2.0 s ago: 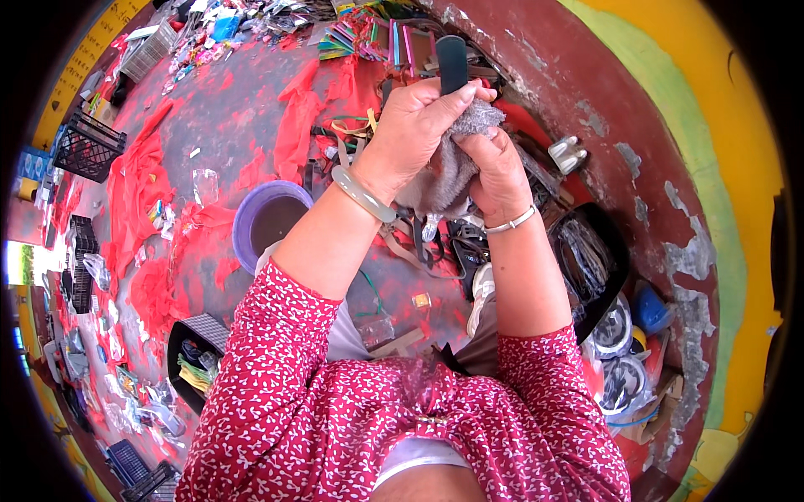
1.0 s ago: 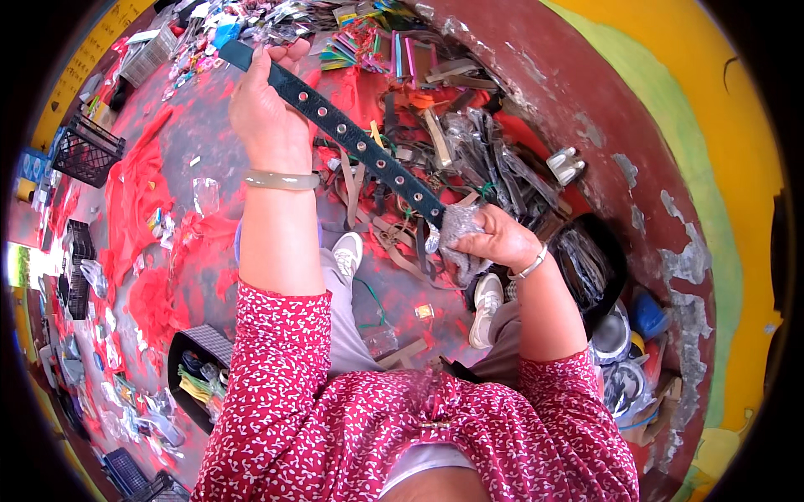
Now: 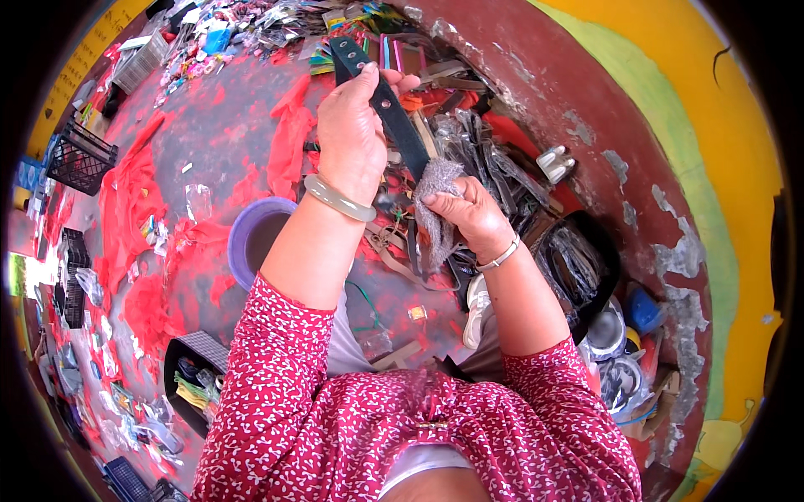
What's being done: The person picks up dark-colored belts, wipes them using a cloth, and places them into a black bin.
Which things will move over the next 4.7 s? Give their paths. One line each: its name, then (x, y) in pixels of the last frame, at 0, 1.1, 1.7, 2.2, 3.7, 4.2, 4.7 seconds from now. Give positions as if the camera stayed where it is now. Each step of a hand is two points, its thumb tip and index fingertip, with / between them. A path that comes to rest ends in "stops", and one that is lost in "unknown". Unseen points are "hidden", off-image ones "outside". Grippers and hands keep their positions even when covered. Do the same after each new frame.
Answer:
dark green belt with eyelets: (392, 115) (433, 122) (438, 125) (405, 99) (413, 241) (402, 135) (379, 158)
gray cloth: (436, 207) (455, 188) (475, 194) (446, 188) (446, 185) (432, 202) (437, 237)
left hand: (369, 66)/(396, 74) (447, 126)/(459, 138) (463, 124)/(479, 138) (434, 101)/(452, 115) (445, 124)/(461, 132) (396, 89)/(412, 99) (334, 81)/(346, 84)
right hand: (431, 197)/(425, 208) (458, 158)/(444, 156) (472, 148)/(459, 154) (442, 162)/(432, 163) (445, 158)/(433, 157) (425, 184)/(416, 188) (427, 241)/(422, 248)

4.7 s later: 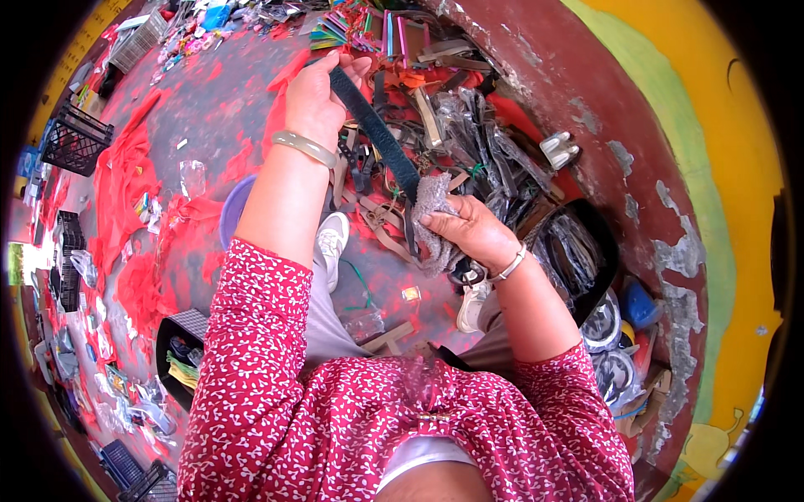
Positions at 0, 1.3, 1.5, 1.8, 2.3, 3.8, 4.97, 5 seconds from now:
dark green belt with eyelets: (374, 131) (310, 56) (319, 59) (344, 67) (340, 74) (323, 97) (331, 104) (324, 110)
gray cloth: (433, 216) (503, 136) (477, 136) (457, 150) (467, 146) (526, 127) (527, 143) (524, 137)
left hand: (329, 51)/(342, 54) (365, 69)/(385, 68) (393, 79)/(411, 79) (412, 89)/(435, 90) (404, 89)/(428, 90) (440, 98)/(450, 102) (452, 108)/(462, 109) (445, 106)/(455, 106)
right hand: (422, 220)/(417, 227) (525, 128)/(502, 117) (468, 155)/(460, 123) (442, 157)/(451, 126) (478, 134)/(473, 123) (542, 120)/(528, 96) (548, 126)/(542, 113) (554, 123)/(543, 107)

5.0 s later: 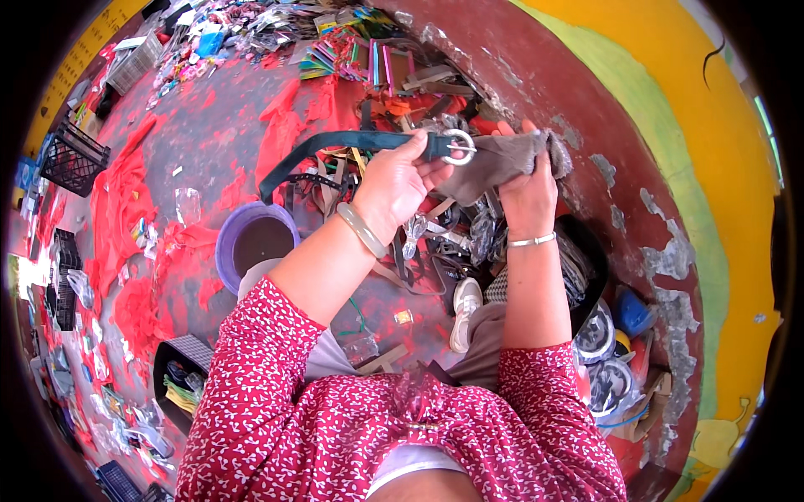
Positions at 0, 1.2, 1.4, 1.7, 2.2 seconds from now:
dark green belt with eyelets: (317, 142) (332, 134) (334, 149) (345, 133) (352, 118)
gray cloth: (505, 161) (502, 166) (476, 163) (497, 163) (487, 163)
left hand: (428, 135)/(438, 135) (434, 136)/(444, 135) (432, 143)/(443, 141) (447, 149)/(458, 151) (464, 174)/(471, 175)
right hand: (533, 145)/(523, 131) (519, 146)/(506, 132) (468, 154)/(479, 129) (492, 151)/(492, 142) (480, 161)/(477, 149)

